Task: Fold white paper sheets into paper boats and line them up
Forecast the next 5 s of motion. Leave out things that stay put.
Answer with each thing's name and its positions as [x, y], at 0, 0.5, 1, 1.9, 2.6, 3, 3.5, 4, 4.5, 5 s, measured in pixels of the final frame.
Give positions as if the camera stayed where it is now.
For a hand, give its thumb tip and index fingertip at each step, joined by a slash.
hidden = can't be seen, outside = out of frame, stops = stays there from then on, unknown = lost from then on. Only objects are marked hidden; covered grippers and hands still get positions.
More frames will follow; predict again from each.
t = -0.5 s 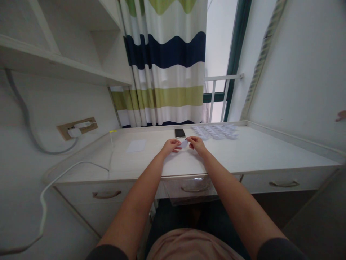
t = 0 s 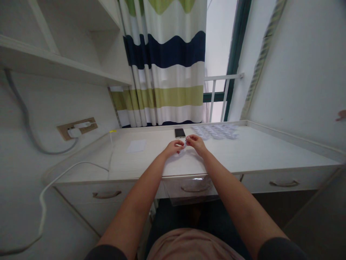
left hand: [185, 147]/[184, 146] [186, 147]/[184, 145] [185, 146]/[181, 143] [182, 143]/[183, 140] [181, 142]/[183, 139] [183, 143]/[181, 140] stops

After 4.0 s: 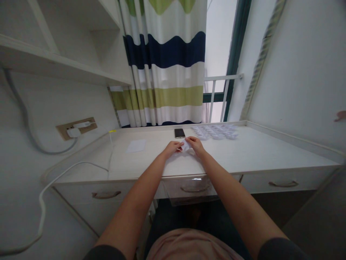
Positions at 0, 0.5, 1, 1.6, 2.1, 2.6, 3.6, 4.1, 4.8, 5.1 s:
left hand: [185, 143]/[184, 147] [184, 142]/[184, 146] [185, 144]/[183, 144] [183, 146]/[183, 143] [181, 145]/[181, 142] [182, 143]/[180, 143] [182, 143]/[179, 142] [180, 143]/[179, 142] [183, 142]/[181, 142] [183, 142]/[182, 142]
right hand: [185, 139]/[185, 142] [184, 140]/[185, 143] [182, 142]/[185, 144] [182, 144]/[184, 145] [184, 141]/[186, 140] [185, 144]/[183, 142] [182, 144]/[181, 143] [181, 145]/[180, 144] [181, 144]/[182, 145] [183, 141]/[184, 142]

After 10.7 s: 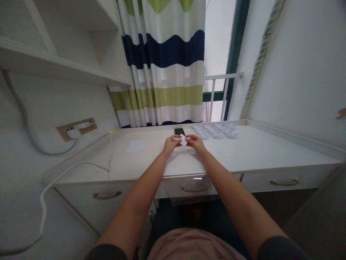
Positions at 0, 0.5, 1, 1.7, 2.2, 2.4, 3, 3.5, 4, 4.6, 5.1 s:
left hand: [183, 140]/[181, 138] [182, 140]/[181, 138] [183, 142]/[181, 140] [182, 142]/[181, 137] [181, 141]/[181, 139] [180, 141]/[181, 140] [180, 141]/[180, 139] [181, 140]/[179, 141] [183, 144]/[182, 142] [184, 146]/[183, 143] [184, 145]/[184, 145]

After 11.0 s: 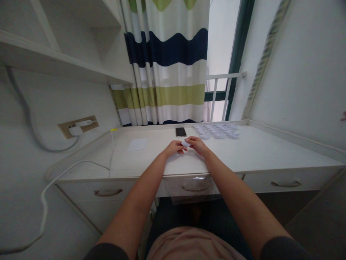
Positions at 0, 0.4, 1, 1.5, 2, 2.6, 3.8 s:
left hand: [187, 148]/[186, 148] [186, 145]/[185, 147] [185, 144]/[183, 144] [183, 142]/[182, 142] [178, 136]/[177, 137] [180, 137]/[179, 138] [174, 135]/[175, 136]

